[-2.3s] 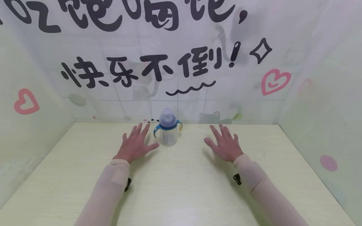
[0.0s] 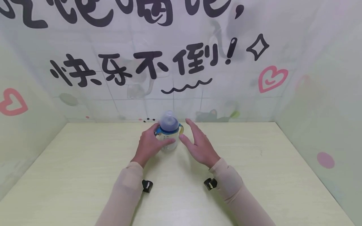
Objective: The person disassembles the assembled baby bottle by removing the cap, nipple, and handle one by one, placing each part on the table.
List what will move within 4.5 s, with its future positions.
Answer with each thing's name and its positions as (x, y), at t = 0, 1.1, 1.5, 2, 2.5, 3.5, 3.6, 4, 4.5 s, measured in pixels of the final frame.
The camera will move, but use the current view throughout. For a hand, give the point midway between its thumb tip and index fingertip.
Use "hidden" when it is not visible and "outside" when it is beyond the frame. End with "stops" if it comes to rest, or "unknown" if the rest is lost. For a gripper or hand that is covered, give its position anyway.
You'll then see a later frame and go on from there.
translucent dome bottle cap: (169, 120) (186, 125) (186, 125) (185, 124) (186, 124) (188, 123) (191, 121) (201, 116) (196, 126)
nipple with dark blue collar: (169, 125) (182, 129) (182, 129) (182, 128) (182, 129) (180, 129) (179, 129) (178, 126) (173, 123)
light blue bottle handle ring: (169, 131) (176, 135) (176, 134) (176, 134) (177, 134) (175, 134) (174, 134) (173, 133) (169, 130)
left hand: (164, 131) (174, 136) (174, 136) (173, 135) (173, 135) (172, 135) (171, 135) (168, 133) (165, 131)
right hand: (178, 126) (181, 124) (181, 125) (181, 125) (181, 124) (184, 122) (186, 120) (194, 116) (190, 125)

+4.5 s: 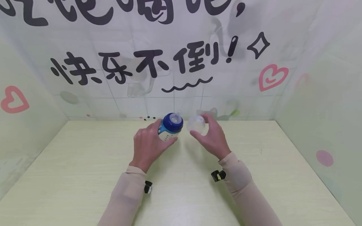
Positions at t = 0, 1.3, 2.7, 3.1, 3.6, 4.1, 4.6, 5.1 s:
clear baby bottle body: (167, 133) (167, 133) (168, 134) (168, 134) (171, 136) (175, 137) stops
translucent dome bottle cap: (197, 124) (189, 145) (188, 148) (188, 149) (188, 149) hidden hidden hidden
nipple with dark blue collar: (174, 122) (174, 122) (174, 122) (174, 122) (179, 125) (184, 127) stops
light blue bottle handle ring: (170, 129) (170, 129) (170, 129) (171, 129) (174, 132) (177, 133) stops
left hand: (165, 130) (165, 129) (165, 130) (165, 129) (169, 131) (173, 133) stops
right hand: (190, 124) (183, 144) (182, 147) (183, 138) (184, 121) (179, 124) stops

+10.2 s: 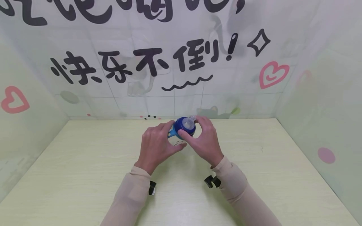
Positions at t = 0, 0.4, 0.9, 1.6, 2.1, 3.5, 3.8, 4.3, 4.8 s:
nipple with dark blue collar: (186, 126) (186, 126) (189, 127) (191, 126) (195, 122) (205, 126) (205, 128) (205, 132) (205, 135)
right hand: (179, 125) (179, 126) (182, 125) (184, 124) (188, 120) (198, 126) (197, 128) (199, 133) (199, 134)

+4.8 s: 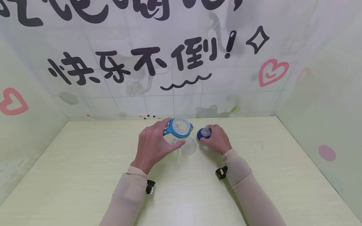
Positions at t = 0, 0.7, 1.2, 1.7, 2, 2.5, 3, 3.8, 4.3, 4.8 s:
light blue bottle handle ring: (180, 128) (180, 128) (180, 128) (180, 128) (180, 128) (180, 128) (181, 128) (181, 127) (183, 125) (191, 119)
right hand: (199, 134) (197, 137) (197, 138) (197, 138) (197, 133) (188, 124) (183, 126) (185, 126) (188, 123) (195, 118)

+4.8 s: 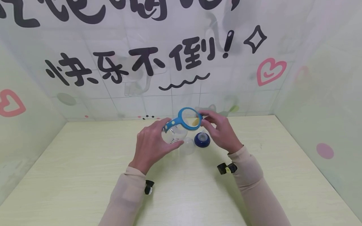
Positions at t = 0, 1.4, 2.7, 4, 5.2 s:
light blue bottle handle ring: (189, 119) (204, 112) (203, 124) (202, 127) (203, 129)
right hand: (193, 117) (208, 116) (206, 127) (208, 128) (171, 128)

